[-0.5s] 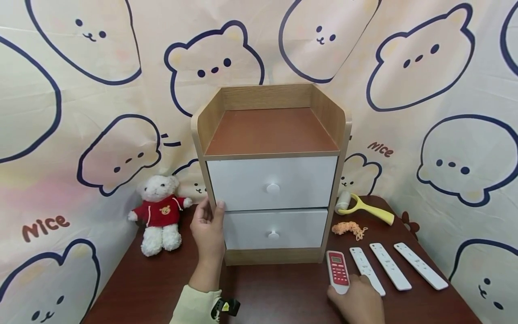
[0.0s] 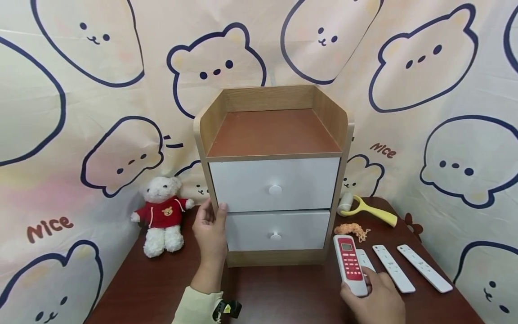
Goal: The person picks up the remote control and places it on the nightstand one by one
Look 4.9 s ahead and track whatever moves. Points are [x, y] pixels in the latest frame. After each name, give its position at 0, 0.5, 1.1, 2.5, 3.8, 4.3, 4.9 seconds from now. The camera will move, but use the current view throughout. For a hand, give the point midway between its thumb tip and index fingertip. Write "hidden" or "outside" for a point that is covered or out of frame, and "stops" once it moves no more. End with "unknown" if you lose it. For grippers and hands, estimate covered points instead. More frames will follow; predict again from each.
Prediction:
red and white remote control: [350, 264] [326, 218] [279, 155] [225, 132] [229, 134] stops
right hand: [347, 277] [325, 233] [278, 172] [219, 140] [331, 231] [353, 266] [366, 283]

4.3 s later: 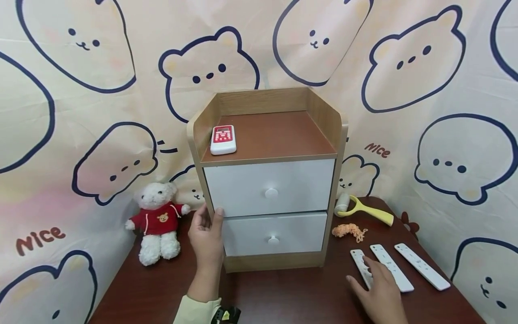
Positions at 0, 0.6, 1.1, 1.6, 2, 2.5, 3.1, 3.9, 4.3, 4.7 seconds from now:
short white remote control: [363, 269] [368, 272] [369, 272] [368, 272] [366, 262] [342, 231] [296, 157] [249, 131] [247, 133] [247, 135]
right hand: [351, 268] [365, 284] [370, 289] [371, 288] [365, 277] [343, 250] [299, 177] [249, 147] [246, 147] [244, 146]

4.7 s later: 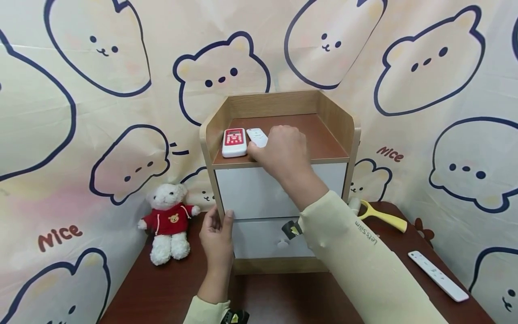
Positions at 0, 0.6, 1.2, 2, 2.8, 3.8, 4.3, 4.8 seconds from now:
slim white remote control: [406, 275] [406, 275] [406, 275] [406, 275] [403, 275] [391, 258] [371, 223] [328, 160]
right hand: [256, 149] [267, 145] [312, 260] [405, 287] [410, 292] [393, 271] [378, 243] [336, 181]

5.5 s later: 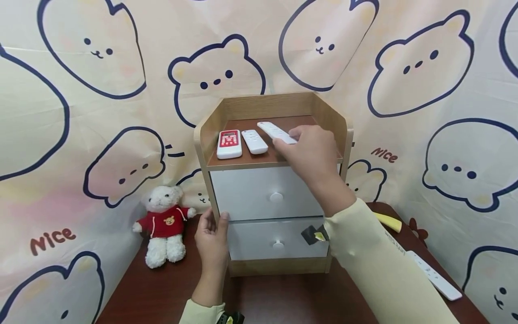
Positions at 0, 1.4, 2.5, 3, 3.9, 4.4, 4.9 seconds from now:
right hand: [278, 137] [275, 149] [323, 249] [362, 273] [432, 282] unknown

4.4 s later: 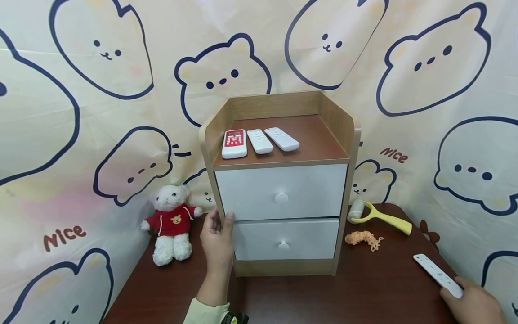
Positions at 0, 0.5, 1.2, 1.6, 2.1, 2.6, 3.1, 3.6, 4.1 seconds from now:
long white remote control: [439, 276] [439, 275] [391, 249] [392, 214] [329, 136] [307, 123] [310, 131] [311, 137] [310, 138]

